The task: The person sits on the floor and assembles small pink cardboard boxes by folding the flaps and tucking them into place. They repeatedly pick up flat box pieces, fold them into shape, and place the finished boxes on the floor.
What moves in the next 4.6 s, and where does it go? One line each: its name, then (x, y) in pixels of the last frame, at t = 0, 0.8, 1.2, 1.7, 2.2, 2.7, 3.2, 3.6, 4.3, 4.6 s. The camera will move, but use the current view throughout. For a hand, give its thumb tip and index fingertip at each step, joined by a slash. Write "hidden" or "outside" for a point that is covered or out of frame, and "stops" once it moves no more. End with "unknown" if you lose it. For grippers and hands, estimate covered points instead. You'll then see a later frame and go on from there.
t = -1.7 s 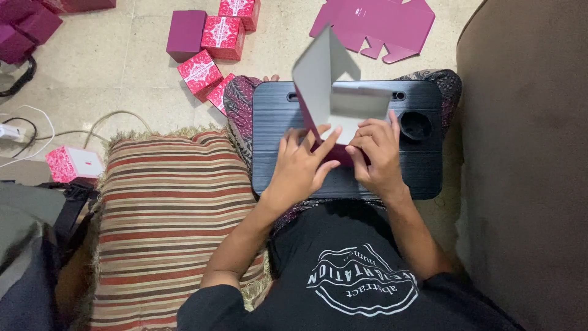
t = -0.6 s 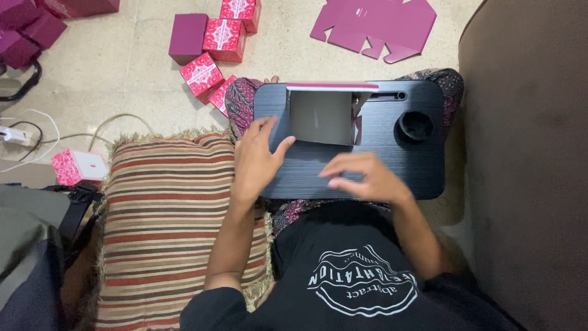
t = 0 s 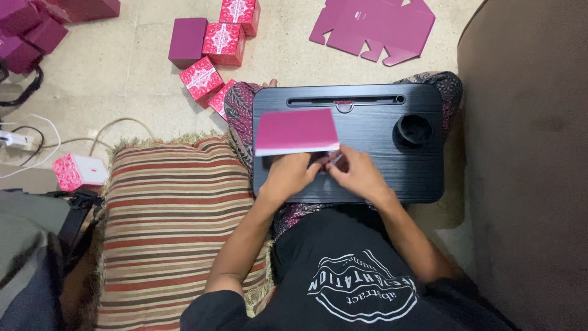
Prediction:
magenta cardboard box with lid: (299, 138) (297, 146) (300, 144) (303, 130) (300, 127) (315, 122) (305, 128) (304, 122) (335, 118) (328, 120)
left hand: (322, 166)/(311, 159) (319, 167)/(319, 124) (306, 176)/(307, 148) (298, 178)/(296, 172) (298, 166)/(302, 158) (316, 172)/(323, 154) (318, 166)/(325, 145) (327, 167)/(324, 149) (325, 157)/(323, 139) (330, 159)/(332, 147)
right hand: (328, 167)/(330, 160) (320, 175)/(315, 173) (334, 162)/(329, 143) (337, 154)/(350, 145) (329, 159)/(332, 158) (334, 152)/(336, 147) (335, 153)/(338, 159) (336, 160)/(336, 158) (355, 156)/(354, 156) (350, 156)/(348, 156)

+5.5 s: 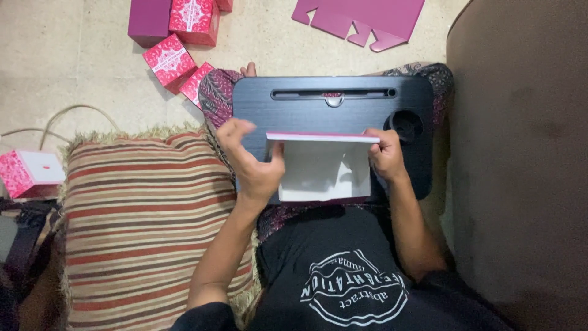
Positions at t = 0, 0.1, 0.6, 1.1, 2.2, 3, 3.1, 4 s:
magenta cardboard box with lid: (323, 167) (322, 159) (328, 71) (321, 17) (320, 25) (308, 19) (314, 17) outside
left hand: (277, 133)/(250, 122) (279, 125)/(243, 95) (277, 43)/(297, 22) outside outside outside outside outside
right hand: (373, 148)/(362, 154) (370, 145)/(361, 151) (363, 24)/outside outside outside (341, 3)/(343, 3) outside outside

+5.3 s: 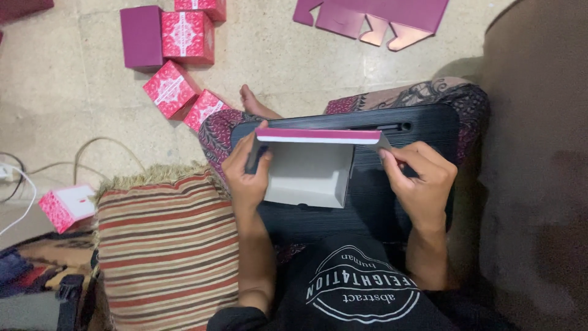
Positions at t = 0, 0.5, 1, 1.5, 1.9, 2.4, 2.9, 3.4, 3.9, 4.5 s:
magenta cardboard box with lid: (312, 165) (311, 172) (305, 174) (295, 167) (284, 168) (285, 166) (292, 159) (287, 174) (287, 152) (283, 151)
left hand: (272, 148)/(265, 128) (253, 183)/(258, 162) (245, 201)/(246, 177) (245, 185)/(253, 181) (230, 187)/(235, 183) (239, 184)/(240, 179) (247, 183)/(250, 171) (278, 221)/(272, 181) (281, 190)/(290, 179) (270, 201)/(233, 154)
right hand: (382, 148)/(382, 154) (358, 160)/(368, 175) (347, 161)/(361, 175) (336, 158)/(351, 172) (329, 163)/(343, 174) (328, 165)/(341, 175) (334, 163)/(345, 165) (325, 195)/(318, 164) (322, 169)/(317, 165) (315, 163)/(322, 119)

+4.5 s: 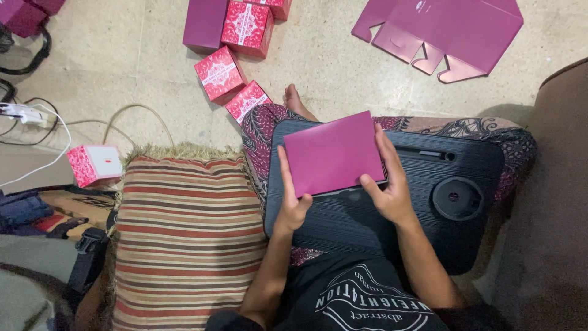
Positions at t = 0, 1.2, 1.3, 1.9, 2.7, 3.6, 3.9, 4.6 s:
magenta cardboard box with lid: (333, 154) (269, 137) (257, 127) (229, 42) (216, 38) (216, 10) stops
flat magenta box blank with white inside: (441, 29) (441, 29) (441, 29) (441, 29) (441, 29) (441, 29) (441, 29) outside
left hand: (311, 200)/(279, 147) (247, 160)/(236, 140) (231, 147)/(217, 131) (186, 61)/(158, 76) (197, 34)/(181, 41) outside (364, 32)/(373, 24) (368, 37)/(374, 20)
right hand: (361, 173)/(378, 132) (310, 140)/(300, 92) (312, 115)/(296, 80) (302, 109)/(299, 94) (303, 108)/(301, 95) (309, 104)/(319, 102) (312, 102)/(306, 91) (315, 88)/(306, 89)

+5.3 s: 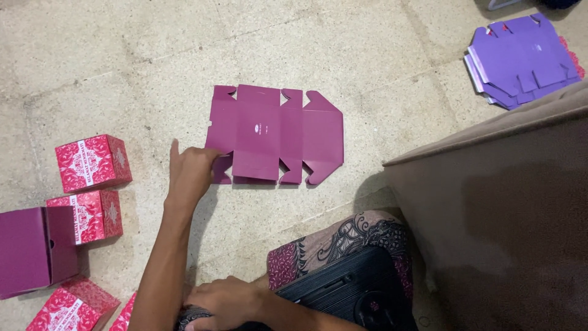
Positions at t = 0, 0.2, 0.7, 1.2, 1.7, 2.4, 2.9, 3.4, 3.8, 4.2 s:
flat magenta box blank with white inside: (274, 134) (274, 136) (279, 137) (251, 150) (219, 318) outside outside outside outside outside
left hand: (206, 166)/(221, 163) (215, 162)/(216, 164) (205, 152)/(217, 145) (174, 145)/(168, 159) outside outside outside (280, 300)/(280, 298) outside outside

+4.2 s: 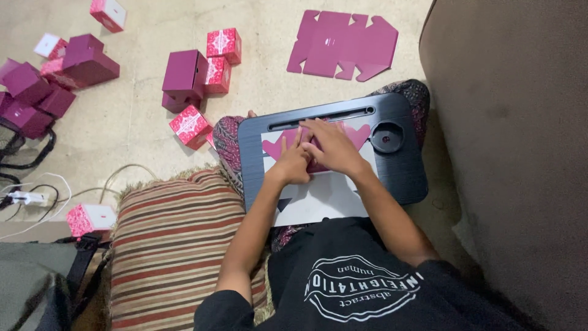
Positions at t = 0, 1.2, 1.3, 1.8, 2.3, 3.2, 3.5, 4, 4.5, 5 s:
flat magenta box blank with white inside: (320, 173) (308, 168) (308, 168) (311, 170) (320, 175) (320, 176) (312, 179) (294, 154) (292, 160) (292, 137)
left hand: (311, 179)/(313, 162) (285, 149)/(300, 137) (291, 161)/(307, 153) (320, 206)/(324, 192) (305, 167)/(299, 140) (275, 175)/(280, 146) (263, 152)/(267, 152) (241, 139)/(247, 136) (254, 153)/(230, 135) (288, 191)/(295, 184)
right hand: (299, 147)/(300, 129) (319, 216)/(315, 188) (312, 209)/(318, 185) (308, 191)/(303, 186) (303, 167)/(293, 146) (357, 161)/(346, 136) (347, 142)/(346, 140) (342, 112)/(343, 108) (334, 156)/(336, 144) (346, 141)/(352, 124)

